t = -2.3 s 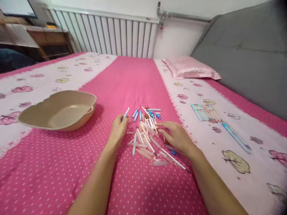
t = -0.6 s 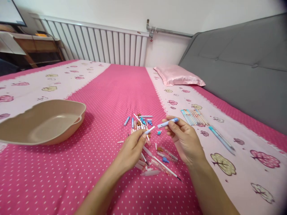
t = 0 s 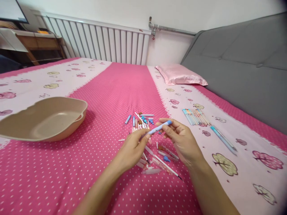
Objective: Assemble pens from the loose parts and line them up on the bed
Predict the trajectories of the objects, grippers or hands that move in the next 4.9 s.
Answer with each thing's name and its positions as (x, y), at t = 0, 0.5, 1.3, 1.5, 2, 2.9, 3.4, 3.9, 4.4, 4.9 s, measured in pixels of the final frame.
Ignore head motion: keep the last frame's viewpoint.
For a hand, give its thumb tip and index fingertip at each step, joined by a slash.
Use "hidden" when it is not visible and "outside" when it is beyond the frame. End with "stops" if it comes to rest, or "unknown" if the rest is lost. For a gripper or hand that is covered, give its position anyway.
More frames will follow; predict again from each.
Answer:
pale blue pen front barrel: (151, 133) (149, 151) (150, 157) (150, 158) (150, 159) (149, 156) (153, 158) (157, 160) hidden hidden
blue pen rear barrel: (164, 125) (161, 128) (162, 127) (161, 127) (161, 129) (158, 126) (164, 129) (164, 128) (162, 129) (160, 147)
left hand: (151, 135)/(153, 139) (158, 141)/(158, 153) (160, 141)/(165, 151) (164, 144)/(161, 153) (171, 150)/(158, 149) (167, 146)/(159, 147) (161, 149)/(158, 151) (168, 146)/(174, 154) (164, 142)/(163, 145) (153, 141)/(153, 142)
right hand: (162, 125)/(160, 120) (159, 129)/(156, 122) (159, 134)/(155, 126) (156, 135)/(155, 128) (158, 136)/(155, 122) (159, 131)/(152, 120) (153, 141)/(155, 129) (162, 135)/(153, 123) (154, 138)/(152, 127) (153, 146)/(147, 140)

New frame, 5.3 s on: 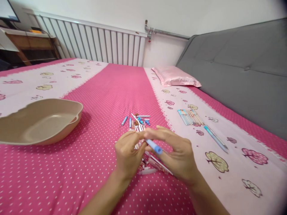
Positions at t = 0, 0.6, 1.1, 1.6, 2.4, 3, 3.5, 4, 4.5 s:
blue pen rear barrel: (154, 146) (131, 121) (137, 127) (139, 130) (142, 129) (140, 122) (135, 128) (135, 126) (148, 136)
teal pen topper: hidden (156, 132) (155, 126) (152, 131) (153, 125) (138, 109) (130, 117) (137, 117) (162, 129)
left hand: (147, 138)/(148, 136) (125, 127)/(128, 124) (129, 128)/(134, 125) (130, 129)/(134, 126) (135, 133)/(138, 128) (147, 135)/(148, 135) (134, 124)/(128, 115) (140, 134)/(145, 133) (146, 141)/(148, 148)
right hand: (151, 146)/(147, 130) (160, 134)/(154, 129) (155, 129)/(154, 126) (153, 134)/(148, 129) (156, 127)/(153, 124) (141, 149)/(141, 141) (139, 149)/(140, 145) (146, 140)/(148, 127) (159, 130)/(157, 124)

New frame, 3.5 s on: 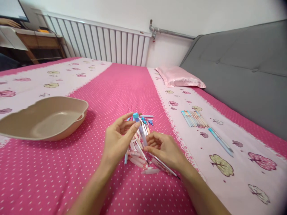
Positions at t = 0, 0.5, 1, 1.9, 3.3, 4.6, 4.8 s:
blue pen rear barrel: (140, 127) (141, 125) (153, 135) (149, 132) stops
teal pen topper: (135, 116) (143, 116) (168, 129) (168, 133) (165, 129) (157, 134) (157, 134)
left hand: (140, 122)/(133, 113) (145, 133)/(150, 132) (151, 140)/(152, 147) (152, 134)/(148, 143) (152, 135)/(153, 138) (150, 136)/(152, 135) (151, 135)/(152, 135)
right hand: (144, 148)/(145, 144) (151, 139)/(152, 127) (165, 129)/(162, 124) (156, 131)/(157, 135) (166, 128)/(162, 124) (159, 132)/(158, 134) (159, 131)/(158, 134)

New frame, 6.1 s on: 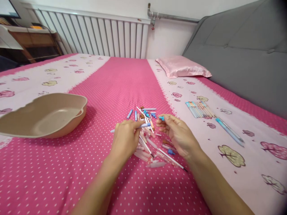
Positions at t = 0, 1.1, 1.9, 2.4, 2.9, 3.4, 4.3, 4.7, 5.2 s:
pale blue pen front barrel: (113, 131) hidden hidden hidden (119, 130) (119, 132) hidden hidden hidden
blue pen rear barrel: (145, 125) (132, 114) (134, 114) (145, 121) (151, 124) (151, 124) (153, 125) (152, 125) (154, 127)
teal pen topper: (162, 119) hidden hidden (172, 129) hidden hidden (169, 124) (164, 121) (161, 125)
left hand: (139, 127)/(145, 123) (132, 119)/(134, 111) (133, 120)/(136, 111) (144, 123)/(148, 116) (149, 127)/(152, 122) (151, 127)/(155, 121) (155, 129)/(158, 121) (153, 129)/(157, 124) (154, 130)/(158, 125)
right hand: (163, 115)/(160, 117) (156, 137)/(146, 134) (151, 145)/(151, 148) (157, 127)/(154, 128) (161, 122)/(159, 123) (163, 123)/(159, 123) (171, 128)/(165, 122) (165, 123)/(164, 121) (162, 124)/(160, 124)

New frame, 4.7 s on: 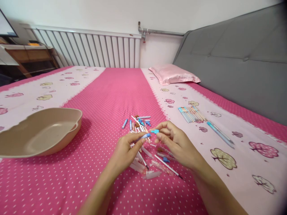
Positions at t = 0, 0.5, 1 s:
right hand: (157, 134)/(156, 132) (154, 136)/(152, 135) (156, 129)/(153, 138)

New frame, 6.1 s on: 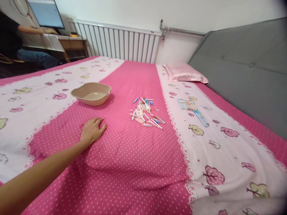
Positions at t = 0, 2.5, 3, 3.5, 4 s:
left hand: (105, 124)/(103, 119) (105, 123)/(104, 119) (123, 106)/(125, 104) (132, 109)/(134, 109) (131, 115)/(135, 118)

